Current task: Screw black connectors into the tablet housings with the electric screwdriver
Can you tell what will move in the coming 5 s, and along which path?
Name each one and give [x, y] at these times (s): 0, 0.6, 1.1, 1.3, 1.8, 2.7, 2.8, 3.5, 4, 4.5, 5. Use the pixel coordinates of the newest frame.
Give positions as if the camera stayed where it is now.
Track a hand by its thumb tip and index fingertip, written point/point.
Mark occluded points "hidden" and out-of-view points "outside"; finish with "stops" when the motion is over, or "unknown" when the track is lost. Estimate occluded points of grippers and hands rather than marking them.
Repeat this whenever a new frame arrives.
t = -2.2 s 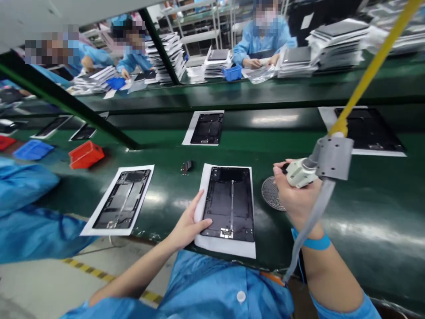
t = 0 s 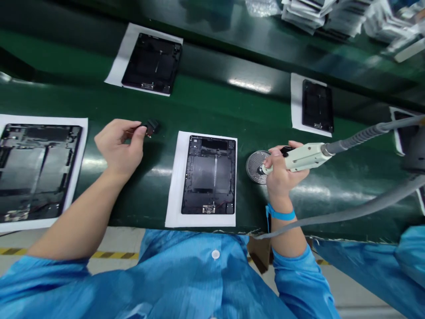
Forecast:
white electric screwdriver: [302, 158] [301, 158] [300, 158] [298, 157] [314, 162] [315, 152] [317, 139] [274, 120] [282, 121] [329, 162] [322, 160]
small black connector: [141, 128] [135, 124] [134, 124] [135, 124] [229, 145] [231, 142] [231, 143] [236, 145] [234, 144] hidden hidden
left hand: [144, 128]/[142, 127] [142, 127]/[139, 120] [139, 126]/[137, 118] [139, 126]/[139, 121] [232, 143]/[230, 146] [232, 140]/[230, 143] [233, 141]/[230, 143] stops
right hand: [274, 150]/[287, 145] [273, 150]/[285, 144] [272, 149]/[284, 144] [271, 150]/[283, 144] [284, 152]/[302, 143] [284, 141]/[302, 135] [281, 129]/[299, 121] [249, 112]/[263, 110] [255, 114]/[270, 111] [298, 149]/[315, 148] [297, 147]/[313, 147]

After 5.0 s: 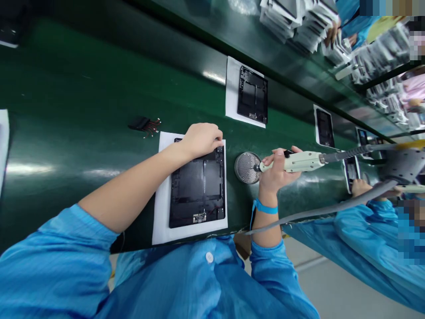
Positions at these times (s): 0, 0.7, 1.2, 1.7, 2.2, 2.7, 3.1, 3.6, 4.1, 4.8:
white electric screwdriver: [299, 162] [308, 161] [264, 126] [266, 127] [275, 129] [271, 130] [270, 130] [269, 130] [274, 130] [267, 128]
left hand: [220, 142]/[218, 143] [221, 143]/[219, 144] [219, 142]/[221, 144] [217, 143]/[224, 144] [222, 153]/[222, 153] [220, 155]/[220, 153] [218, 153]/[222, 151] [218, 148]/[225, 149] [221, 152]/[222, 154] [214, 141]/[229, 141]
right hand: [280, 151]/[291, 150] [286, 148]/[298, 147] [239, 118]/[249, 115] [241, 119]/[252, 115] [249, 120]/[260, 116] [244, 120]/[254, 118] [245, 120]/[255, 118] [244, 121]/[255, 119] [247, 119]/[257, 119] [243, 119]/[254, 118]

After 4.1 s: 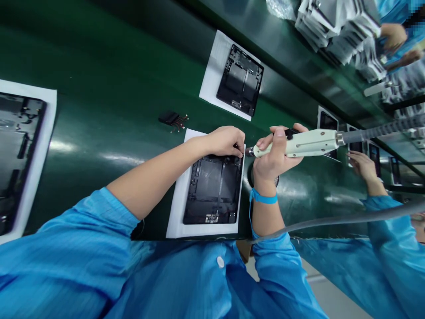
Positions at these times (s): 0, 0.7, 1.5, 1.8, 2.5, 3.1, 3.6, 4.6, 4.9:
white electric screwdriver: [309, 144] [300, 140] [285, 136] [319, 170] [290, 169] [292, 167] [295, 170] [288, 163] [289, 164]
black tablet housing on white sheet: [214, 184] [214, 184] [214, 184] [214, 184] [216, 185] outside outside stops
black tablet housing on white sheet: [240, 80] [240, 80] [240, 80] [240, 80] [240, 80] [240, 80] [200, 57] [241, 135] [223, 186]
small black connector: [239, 149] [239, 148] [240, 147] [242, 154] [249, 154] hidden hidden hidden hidden
left hand: [240, 155]/[241, 158] [235, 143]/[249, 146] [237, 138]/[246, 140] [196, 149]/[192, 138] [197, 184]/[186, 174] outside [159, 40]/[147, 20] [209, 153]/[203, 130] [204, 208]/[199, 178]
right hand: [282, 128]/[290, 128] [276, 127]/[285, 127] [266, 124]/[273, 123] [296, 155]/[307, 154] [272, 162]/[279, 159] [276, 160]/[285, 156] [278, 161]/[284, 158] [276, 159]/[284, 153] [275, 159]/[284, 153]

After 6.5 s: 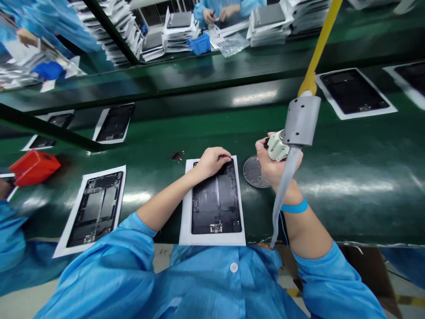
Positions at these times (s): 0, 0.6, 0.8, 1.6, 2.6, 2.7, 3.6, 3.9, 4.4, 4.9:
white electric screwdriver: [278, 145] [282, 147] [283, 147] [283, 146] [288, 144] [293, 142] [300, 137] [303, 128] [253, 131] [254, 130]
small black connector: [226, 158] [222, 154] [227, 152] [231, 160] [234, 159] [235, 159] stops
left hand: [230, 159]/[232, 160] [226, 157]/[229, 155] [229, 159]/[228, 151] [234, 158]/[236, 161] [234, 157]/[232, 160] [234, 157]/[233, 160] [235, 157]/[234, 160] stops

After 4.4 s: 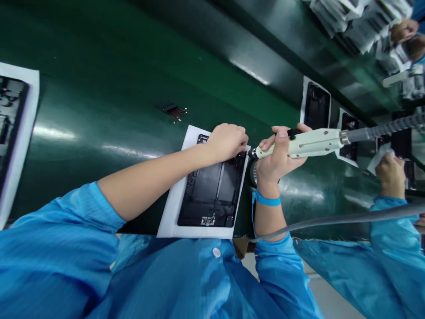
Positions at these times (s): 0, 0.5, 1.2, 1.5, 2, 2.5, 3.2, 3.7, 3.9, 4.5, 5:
white electric screwdriver: [312, 143] [312, 142] [329, 151] [327, 151] [316, 147] [308, 144] [344, 171] [336, 168] stops
left hand: [243, 146]/[241, 148] [243, 146]/[242, 149] [245, 159]/[245, 159] [244, 159]/[245, 160] [242, 148]/[250, 150] [243, 147]/[248, 149] [245, 148]/[242, 151] stops
right hand: [284, 130]/[294, 128] [283, 129]/[294, 127] [296, 136]/[312, 132] [294, 135]/[307, 132] [285, 133]/[297, 131] [278, 133]/[290, 129] [319, 153]/[337, 152] [317, 152]/[334, 148] [316, 152]/[333, 148] [317, 152]/[332, 151] [315, 152]/[331, 151]

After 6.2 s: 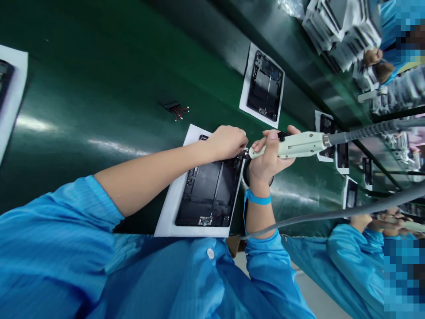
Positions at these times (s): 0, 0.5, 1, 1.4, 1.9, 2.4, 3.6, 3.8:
white electric screwdriver: [299, 145] [295, 147] [309, 172] [295, 170] [291, 168] hidden [305, 169] [307, 169]
black tablet housing on white sheet: [210, 184] [210, 184] [210, 184] [213, 189] [212, 63] [186, 7] outside outside
black tablet housing on white sheet: [265, 86] [265, 86] [265, 86] [265, 86] [265, 86] [265, 86] [211, 175] [207, 176]
small black connector: [242, 152] [240, 151] [250, 157] [253, 160] hidden hidden hidden hidden
left hand: [240, 148]/[240, 150] [236, 148]/[234, 149] [175, 175]/[167, 161] [193, 181]/[181, 176] [186, 34]/[171, 26] [178, 5]/outside [194, 202]/[193, 185] [167, 147]/[164, 139]
right hand: [274, 132]/[286, 130] [276, 133]/[285, 133] [293, 158]/[298, 156] [281, 159]/[285, 157] [277, 160]/[284, 155] unknown

